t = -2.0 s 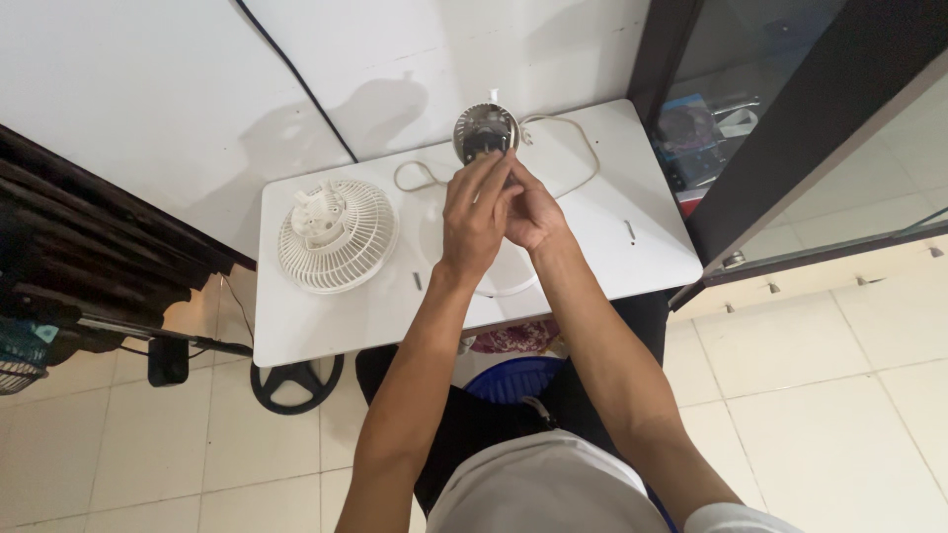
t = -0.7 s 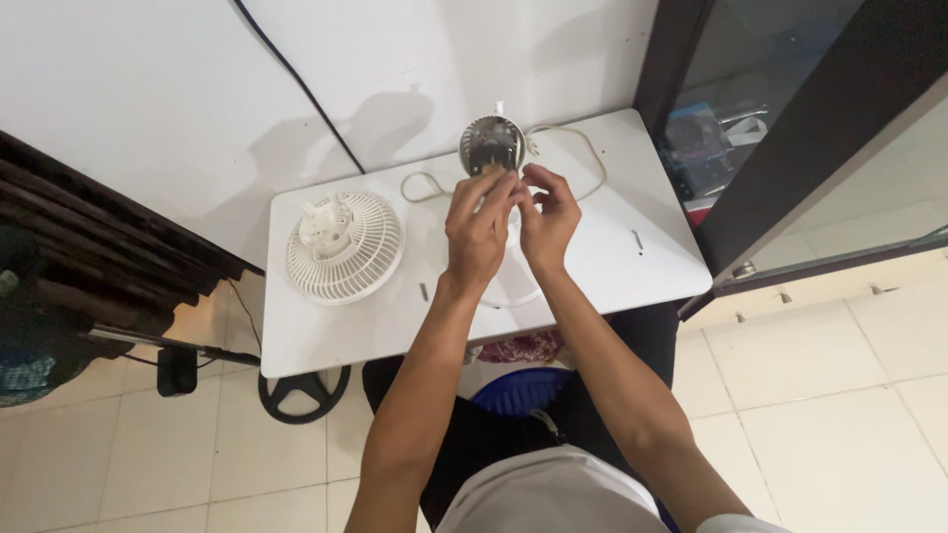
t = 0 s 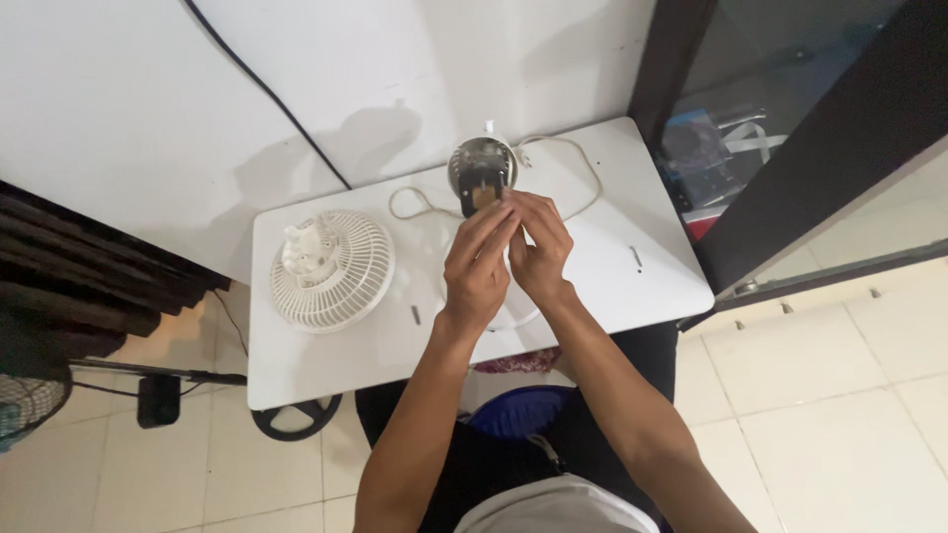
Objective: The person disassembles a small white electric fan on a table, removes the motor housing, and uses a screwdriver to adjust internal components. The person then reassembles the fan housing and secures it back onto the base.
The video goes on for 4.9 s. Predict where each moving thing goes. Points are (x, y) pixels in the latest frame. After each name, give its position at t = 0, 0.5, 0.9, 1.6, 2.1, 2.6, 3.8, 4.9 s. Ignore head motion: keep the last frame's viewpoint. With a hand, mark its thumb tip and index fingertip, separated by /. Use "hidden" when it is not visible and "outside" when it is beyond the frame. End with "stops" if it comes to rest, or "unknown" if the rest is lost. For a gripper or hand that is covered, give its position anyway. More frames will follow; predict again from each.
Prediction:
left hand: (502, 230)/(515, 211) (497, 227)/(507, 209) (501, 229)/(503, 211) (503, 211)/(505, 189) (503, 211)/(508, 195) (506, 216)/(508, 197) (503, 218)/(500, 203) (512, 229)/(503, 209)
right hand: (512, 211)/(506, 197) (507, 213)/(505, 200) (500, 218)/(506, 201) (496, 201)/(508, 186) (493, 210)/(508, 189) (493, 211)/(507, 188) (493, 211)/(511, 193) (498, 216)/(515, 202)

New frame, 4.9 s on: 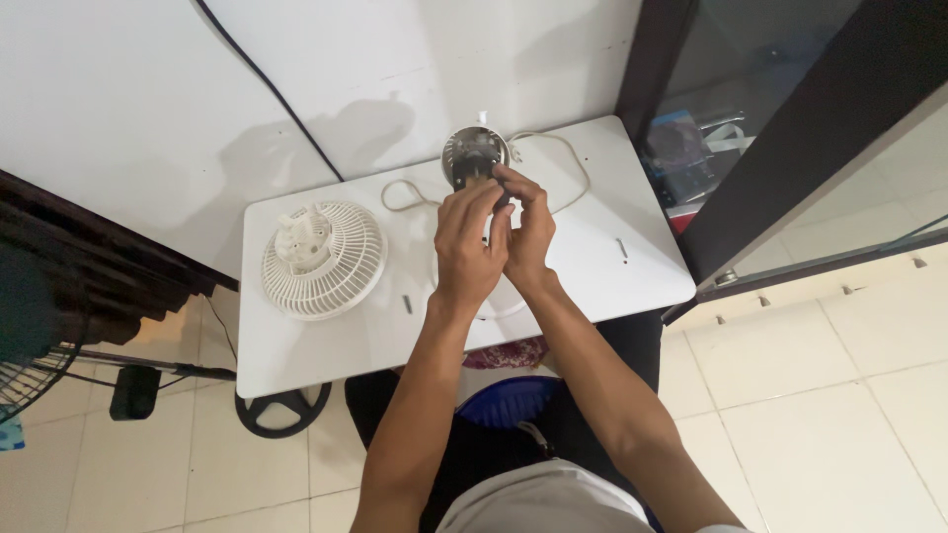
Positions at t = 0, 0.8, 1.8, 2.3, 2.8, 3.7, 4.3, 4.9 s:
black-handled screwdriver: hidden hidden hidden hidden hidden hidden (440, 226) (506, 281)
left hand: (506, 208)/(498, 187) (494, 210)/(504, 190) (497, 211)/(503, 189) (496, 211)/(502, 191) (495, 210)/(499, 190) (497, 205)/(492, 185) (433, 222)/(424, 205) (502, 286)/(487, 261)
right hand: (492, 199)/(508, 185) (487, 201)/(508, 180) (484, 201)/(503, 186) (497, 200)/(509, 185) (494, 201)/(505, 182) (496, 199)/(503, 174) (475, 239)/(468, 228) (532, 294)/(529, 285)

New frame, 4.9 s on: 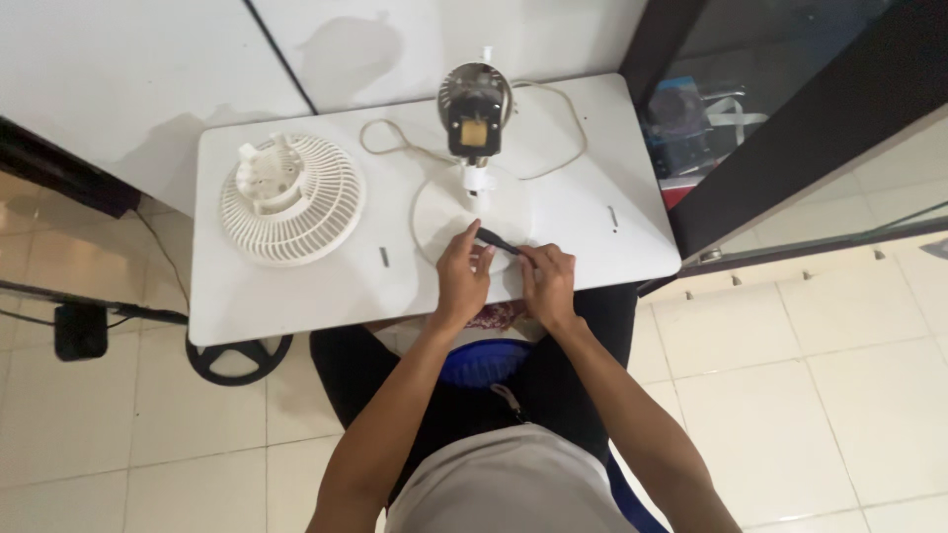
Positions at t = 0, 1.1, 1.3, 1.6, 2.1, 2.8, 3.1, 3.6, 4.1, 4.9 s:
black-handled screwdriver: (499, 243) (594, 160) (590, 162) (585, 166) (571, 185) (560, 189) stops
black oval motor bracket: (474, 107) (474, 107) (474, 107) (474, 107) (474, 107) (474, 107) (485, 103) (485, 103) (486, 107) (491, 115)
left hand: (493, 247)/(479, 219) (557, 177)/(559, 159) (556, 177)/(558, 158) (555, 179)/(557, 157) (539, 218)/(541, 210) (444, 128)/(444, 110) (460, 115)/(454, 94) (462, 111)/(458, 95) (462, 113)/(458, 99) (467, 120)/(463, 108)
right hand: (522, 258)/(520, 247) (567, 214)/(569, 209) (568, 214)/(569, 208) (568, 212)/(570, 206) (568, 218)/(576, 209) (514, 139)/(527, 113) (502, 128)/(514, 100) (502, 124)/(514, 101) (503, 127)/(513, 104) (513, 126)/(520, 108)

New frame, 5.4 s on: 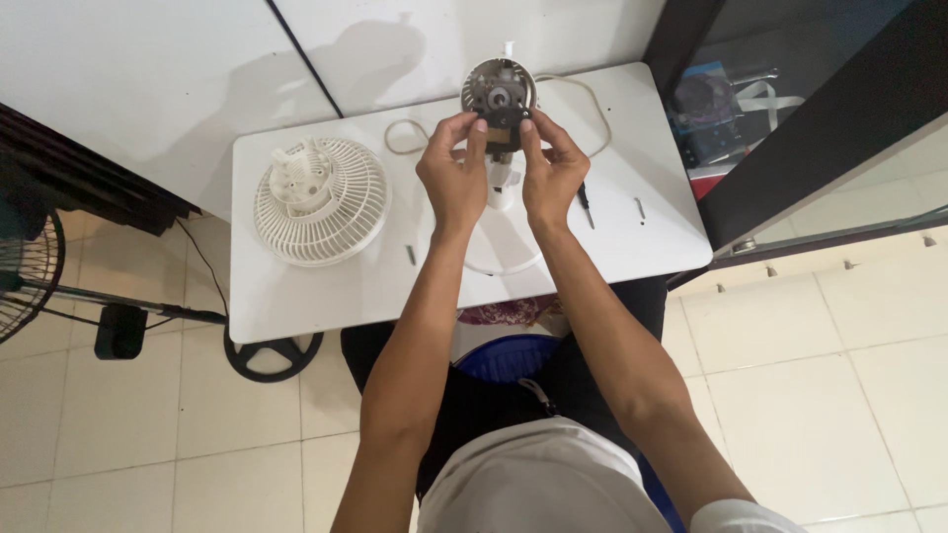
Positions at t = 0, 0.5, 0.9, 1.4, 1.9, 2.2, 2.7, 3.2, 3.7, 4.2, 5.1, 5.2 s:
black oval motor bracket: (504, 118) (508, 137) (515, 164) (520, 184) (525, 197) (527, 200) (519, 204) (519, 208) (514, 214) (565, 218) (560, 228) (561, 228)
long silver screw: hidden hidden hidden hidden hidden hidden (535, 203) (538, 207) (587, 205) (625, 203) stops
left hand: (478, 121)/(475, 113) (482, 138)/(479, 134) (492, 170)/(487, 169) (497, 190)/(496, 191) (503, 200)/(501, 198) (506, 203)/(503, 203) (498, 207)/(498, 208) (496, 210)/(496, 213) (494, 216)/(493, 219) (548, 218)/(542, 219) (542, 225)/(536, 226) (542, 226)/(536, 228)
right hand: (526, 124)/(532, 108) (531, 139)/(532, 127) (539, 171)/(539, 158) (543, 190)/(542, 177) (541, 202)/(549, 186) (541, 206)/(543, 190) (535, 206)/(538, 196) (538, 211)/(543, 203) (605, 202)/(611, 197) (621, 212)/(629, 205) stops

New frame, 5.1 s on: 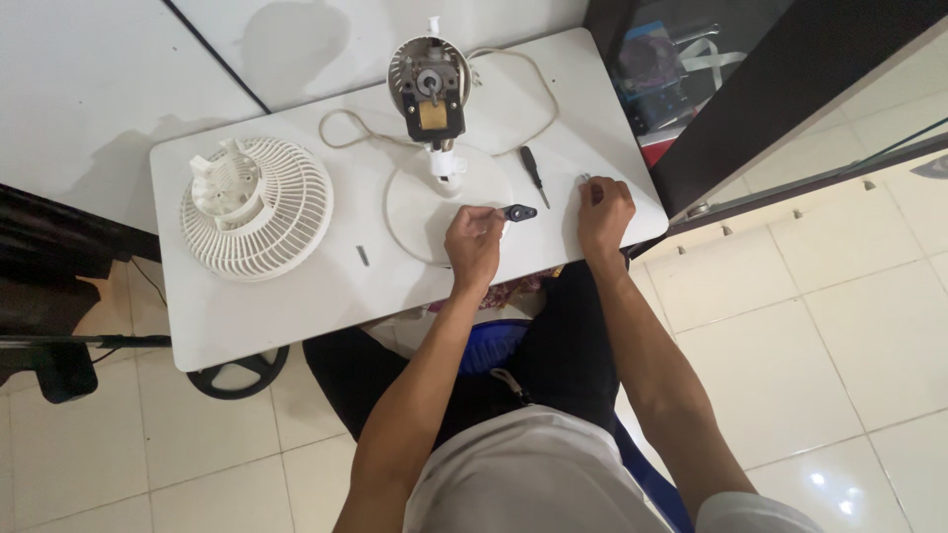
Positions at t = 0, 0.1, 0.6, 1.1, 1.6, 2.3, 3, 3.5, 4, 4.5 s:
black oval motor bracket: (518, 213) (520, 213) (504, 218) (452, 241) (415, 252) (371, 261) (380, 259) (432, 239) (547, 212) (575, 183)
left hand: (500, 212)/(494, 213) (500, 213)/(494, 215) (487, 219)/(482, 221) (438, 242)/(438, 232) (408, 258)/(403, 249) (367, 259)/(363, 251) (378, 236)/(378, 239) (419, 229)/(417, 222) (530, 206)/(530, 201) (563, 175)/(560, 166)
right hand: (585, 187)/(591, 183) (584, 187)/(591, 182) (542, 206)/(543, 192) (475, 244)/(470, 227) (442, 251)/(440, 241) (398, 271)/(399, 256) (393, 270)/(405, 269) (452, 253)/(451, 240) (557, 224)/(564, 215) (573, 202)/(585, 192)

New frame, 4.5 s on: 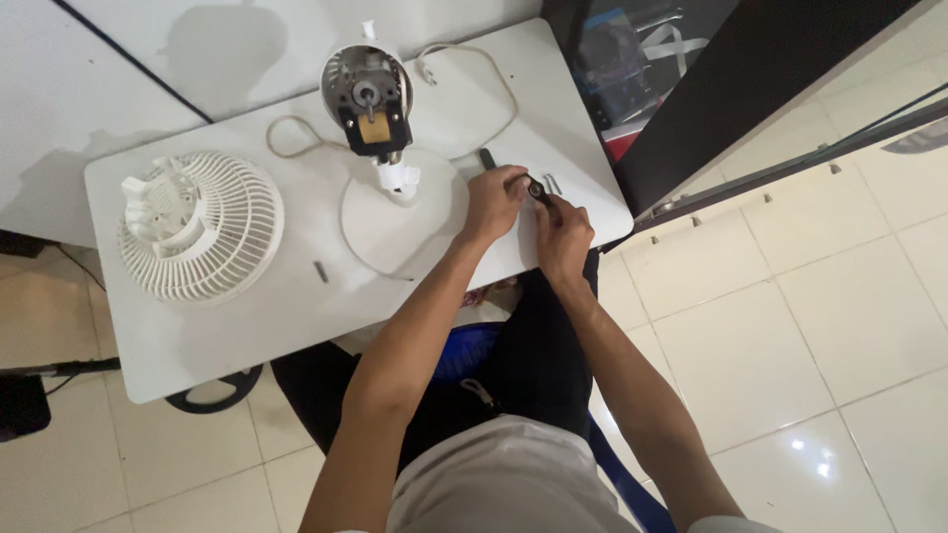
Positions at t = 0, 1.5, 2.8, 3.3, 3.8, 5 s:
left hand: (528, 180)/(525, 169) (518, 180)/(519, 171) (426, 229)/(426, 219) (386, 178)/(349, 143) (394, 153)/(333, 88) (385, 147)/(331, 81)
right hand: (539, 208)/(552, 197) (543, 207)/(560, 195) (417, 180)/(456, 119) (399, 155)/(418, 75) (398, 155)/(409, 64) (398, 157)/(416, 54)

